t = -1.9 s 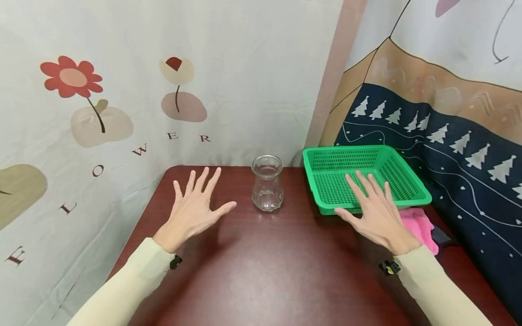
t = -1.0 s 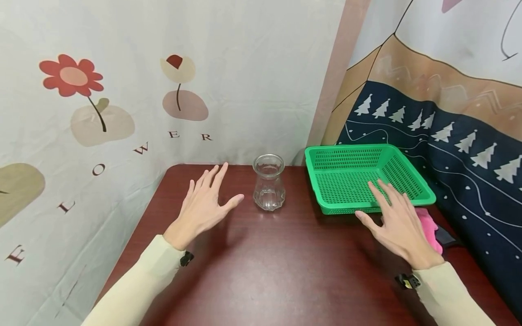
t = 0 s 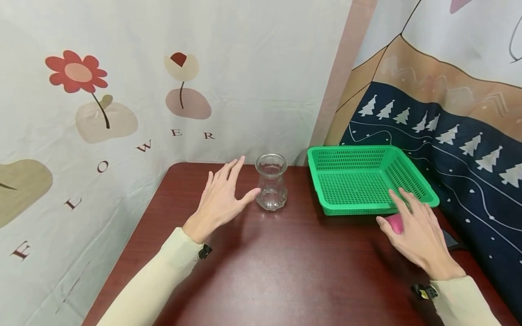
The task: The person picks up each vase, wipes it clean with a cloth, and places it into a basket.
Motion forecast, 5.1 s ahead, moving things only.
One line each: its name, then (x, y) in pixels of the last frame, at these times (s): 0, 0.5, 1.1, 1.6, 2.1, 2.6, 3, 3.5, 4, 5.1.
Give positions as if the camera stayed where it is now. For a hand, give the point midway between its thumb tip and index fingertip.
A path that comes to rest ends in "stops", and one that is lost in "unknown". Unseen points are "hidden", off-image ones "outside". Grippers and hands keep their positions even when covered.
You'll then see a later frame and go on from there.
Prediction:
pink cleaning cloth: (397, 224) (397, 224) (397, 224) (397, 224) (397, 224) (410, 235) (407, 235) (406, 238) (403, 244) (382, 250)
left hand: (244, 173) (251, 168) (255, 167) (259, 167) (264, 165) stops
right hand: (378, 204) (387, 205) (399, 209) (414, 216) (409, 224) (400, 227) (399, 223) (399, 227) (392, 235) (366, 231)

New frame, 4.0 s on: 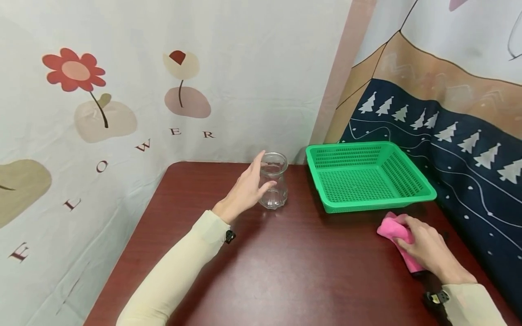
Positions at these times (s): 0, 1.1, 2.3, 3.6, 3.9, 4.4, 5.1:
pink cleaning cloth: (403, 241) (382, 246) (378, 249) (353, 250) (338, 248) (322, 243) (312, 215)
right hand: (392, 232) (365, 228) (360, 234) (331, 248) (318, 246) (305, 237) (300, 200)

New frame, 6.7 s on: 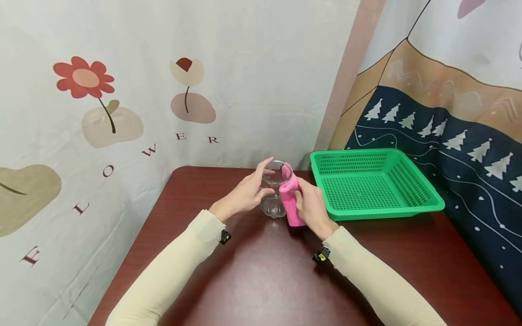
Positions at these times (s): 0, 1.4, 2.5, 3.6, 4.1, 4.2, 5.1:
pink cleaning cloth: (290, 197) (290, 212) (290, 213) (291, 213) (290, 207) (289, 205) (289, 193)
right hand: (285, 185) (286, 206) (284, 207) (283, 200) (281, 193) (281, 191) (283, 179)

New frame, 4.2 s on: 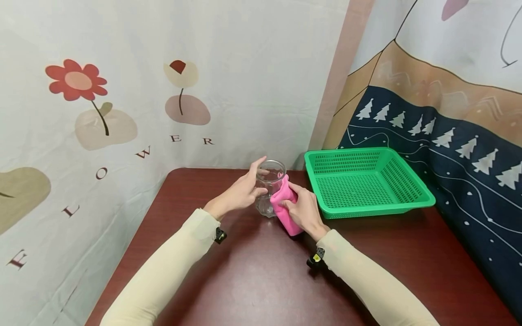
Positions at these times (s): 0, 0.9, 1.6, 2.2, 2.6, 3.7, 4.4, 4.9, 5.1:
pink cleaning cloth: (285, 205) (284, 192) (281, 193) (281, 200) (283, 204) (285, 214) stops
right hand: (276, 191) (278, 178) (275, 180) (274, 186) (275, 190) (277, 204) stops

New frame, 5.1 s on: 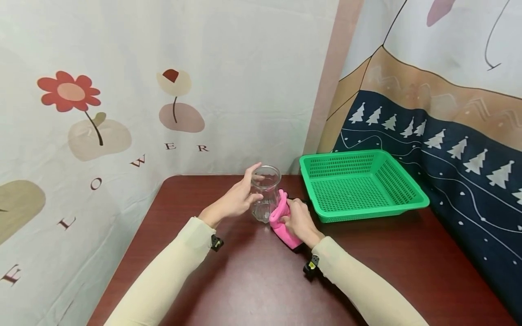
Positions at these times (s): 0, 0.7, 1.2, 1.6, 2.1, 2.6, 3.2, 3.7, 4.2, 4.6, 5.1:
pink cleaning cloth: (281, 219) (281, 220) (281, 218) (279, 215) (277, 207) (279, 198) (279, 196) (277, 194) (276, 200) (276, 206) (277, 210)
right hand: (274, 210) (274, 209) (275, 206) (273, 201) (271, 193) (274, 185) (273, 185) (271, 186) (269, 190) (270, 194) (272, 200)

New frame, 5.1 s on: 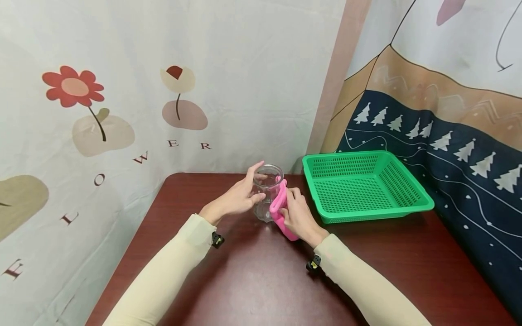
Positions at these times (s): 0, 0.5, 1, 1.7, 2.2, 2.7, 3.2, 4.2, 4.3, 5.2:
pink cleaning cloth: (279, 210) (280, 213) (281, 214) (282, 215) (281, 214) (279, 208) (279, 199) (282, 194) (282, 195) (281, 206)
right hand: (274, 199) (274, 203) (275, 208) (274, 209) (274, 206) (273, 197) (272, 187) (276, 186) (276, 186) (272, 199)

